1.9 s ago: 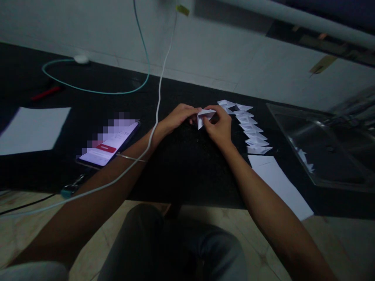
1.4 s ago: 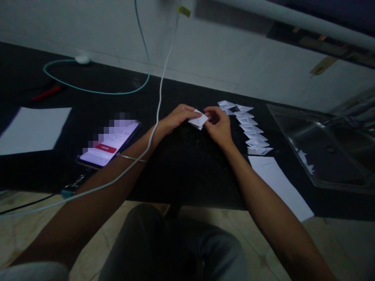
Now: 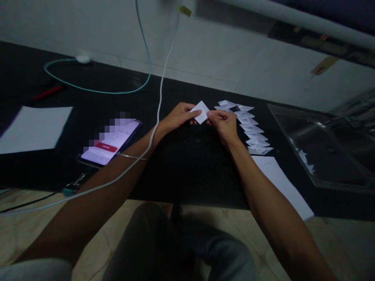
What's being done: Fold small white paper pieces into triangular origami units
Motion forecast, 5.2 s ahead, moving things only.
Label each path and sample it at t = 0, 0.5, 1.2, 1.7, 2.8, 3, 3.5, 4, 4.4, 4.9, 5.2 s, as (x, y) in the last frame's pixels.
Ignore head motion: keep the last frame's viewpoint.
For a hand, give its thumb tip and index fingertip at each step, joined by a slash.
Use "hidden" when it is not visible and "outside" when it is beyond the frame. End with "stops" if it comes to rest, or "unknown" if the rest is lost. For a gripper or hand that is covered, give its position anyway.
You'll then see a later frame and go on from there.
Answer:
small white origami paper boat: (200, 112) (200, 121) (199, 107) (203, 107) (203, 112) (202, 113) (200, 116) (201, 117) (201, 117) (202, 117) (205, 114)
left hand: (205, 112)/(201, 119) (208, 114)/(203, 123) (206, 113)/(199, 117) (202, 109)/(202, 103) (199, 109)/(198, 103) (201, 111)/(200, 106) (206, 114)/(199, 114) (204, 114)/(198, 111) (202, 114)/(198, 108) (204, 115)/(199, 110) (203, 114)/(200, 116)
right hand: (206, 112)/(206, 115) (203, 112)/(205, 122) (203, 114)/(204, 106) (208, 109)/(207, 108) (208, 110)/(211, 109) (207, 111)/(210, 109) (204, 114)/(206, 114) (204, 112)/(207, 116) (205, 112)/(207, 114) (205, 112)/(210, 110) (209, 109)/(213, 111)

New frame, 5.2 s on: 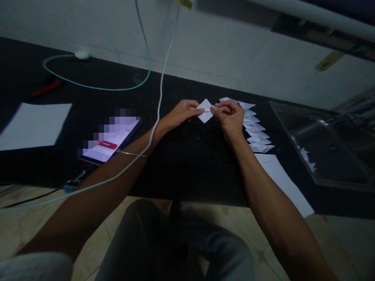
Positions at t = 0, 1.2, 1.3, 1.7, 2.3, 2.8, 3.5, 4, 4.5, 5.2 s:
small white origami paper boat: (205, 111) (207, 110) (207, 110) (206, 109) (203, 108) (205, 107) (203, 113) (202, 115) (201, 117) (203, 118)
left hand: (204, 112)/(201, 113) (205, 108)/(199, 114) (205, 108)/(199, 114) (204, 104)/(201, 109) (199, 105)/(199, 104) (200, 109)/(203, 108) (199, 99)/(201, 109) (210, 116)/(203, 125) (207, 119)/(203, 125) (208, 114)/(199, 127)
right hand: (210, 107)/(214, 108) (211, 107)/(211, 108) (211, 106)/(211, 108) (210, 107)/(211, 108) (206, 110)/(207, 110) (209, 109)/(209, 108) (209, 110)/(207, 107) (205, 110)/(207, 102) (201, 114)/(204, 114) (205, 112)/(208, 114)

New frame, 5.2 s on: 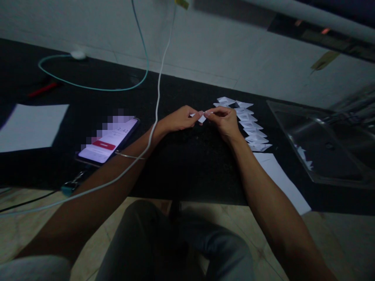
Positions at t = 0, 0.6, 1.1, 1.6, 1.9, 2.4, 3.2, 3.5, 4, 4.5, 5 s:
small white origami paper boat: (201, 118) (205, 115) (206, 108) (202, 114) stops
left hand: (207, 114)/(197, 127) (207, 111)/(197, 130) (205, 109)/(202, 122) (207, 110)/(205, 116) (207, 110)/(204, 114) (204, 113)/(205, 115) (210, 108)/(202, 125) (210, 114)/(203, 126) (207, 104)/(199, 125) (207, 112)/(197, 126) (205, 108)/(199, 118)

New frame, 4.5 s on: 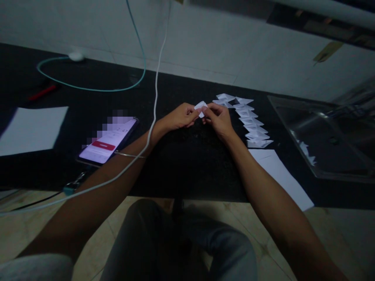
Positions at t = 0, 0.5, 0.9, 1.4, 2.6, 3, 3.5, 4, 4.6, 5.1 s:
small white origami paper boat: (201, 109) (201, 112) (200, 114) (201, 110) (201, 110) (202, 104) (198, 98) (200, 96) (199, 100) (201, 104)
left hand: (206, 110)/(196, 124) (204, 106)/(198, 115) (205, 107)/(201, 118) (204, 104)/(198, 115) (202, 103)/(196, 113) (201, 97)/(196, 110) (197, 81)/(192, 97) (200, 84)/(195, 99) (205, 97)/(196, 116) (197, 90)/(196, 115)
right hand: (200, 106)/(201, 112) (202, 106)/(202, 116) (202, 107)/(201, 116) (204, 105)/(203, 109) (203, 105)/(203, 108) (207, 102)/(206, 106) (205, 103)/(208, 105) (206, 101)/(205, 105) (201, 105)/(200, 110) (203, 106)/(204, 112)

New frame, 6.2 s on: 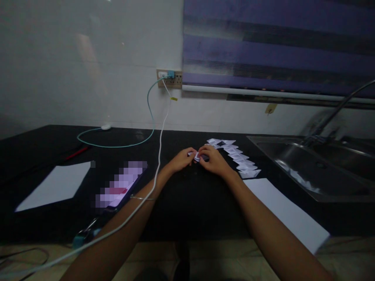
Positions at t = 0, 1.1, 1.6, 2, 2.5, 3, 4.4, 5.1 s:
small white origami paper boat: (197, 157) (213, 152) (211, 152) (214, 151) stops
white rectangular paper sheet: (281, 210) (281, 210) (281, 210) (281, 210) (274, 199) (275, 202) (280, 198) (285, 209)
right hand: (200, 158)/(197, 158) (218, 153)/(215, 151) (219, 153)/(213, 148) (224, 135)/(219, 129) (273, 213)/(268, 200) (282, 207)/(279, 210) (264, 195)/(287, 208) (275, 196)/(279, 207)

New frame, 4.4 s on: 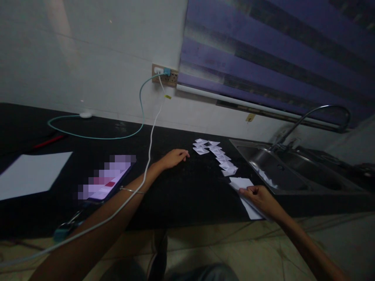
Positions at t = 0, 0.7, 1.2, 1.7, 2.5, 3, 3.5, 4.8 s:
white rectangular paper sheet: (250, 192) (252, 200) (208, 159) (187, 149) (187, 150) (186, 161) (183, 155) (184, 154)
left hand: (187, 153)/(189, 159) (187, 151)/(188, 158) (186, 144)/(191, 155) (185, 144)/(184, 152) (186, 145)/(184, 153) (188, 149)/(189, 155) (187, 147)/(188, 152) (187, 146)/(185, 147)
right hand: (239, 189)/(254, 199) (246, 189)/(249, 198) (213, 143)/(215, 152) (196, 146)/(195, 153) (192, 152)/(191, 146) (191, 153)/(191, 151) (192, 146)/(190, 149) (192, 147)/(191, 156)

